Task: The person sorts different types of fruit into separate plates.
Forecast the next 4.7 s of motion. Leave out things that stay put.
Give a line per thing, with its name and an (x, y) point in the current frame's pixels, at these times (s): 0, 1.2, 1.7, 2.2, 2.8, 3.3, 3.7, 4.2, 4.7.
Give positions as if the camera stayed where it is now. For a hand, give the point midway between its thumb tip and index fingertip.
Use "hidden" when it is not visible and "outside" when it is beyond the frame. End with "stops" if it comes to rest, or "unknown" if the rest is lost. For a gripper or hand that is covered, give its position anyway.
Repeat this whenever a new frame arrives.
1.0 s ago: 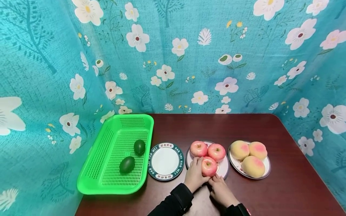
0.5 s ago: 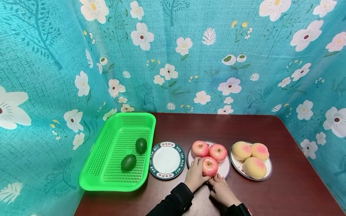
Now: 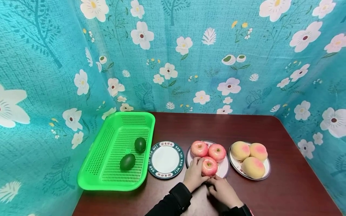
dark green avocado: (140, 145) (141, 146) hidden hidden (177, 152) stops
left hand: (207, 168) (140, 142) unknown
right hand: (209, 186) (172, 181) stops

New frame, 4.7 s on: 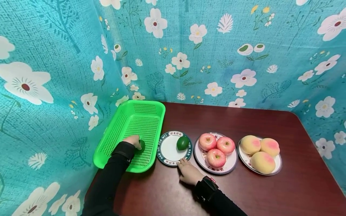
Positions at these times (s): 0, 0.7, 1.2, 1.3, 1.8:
dark green avocado: (139, 146) (164, 124) (173, 138) stops
left hand: (140, 144) (164, 128) (174, 140) (175, 140) (175, 138)

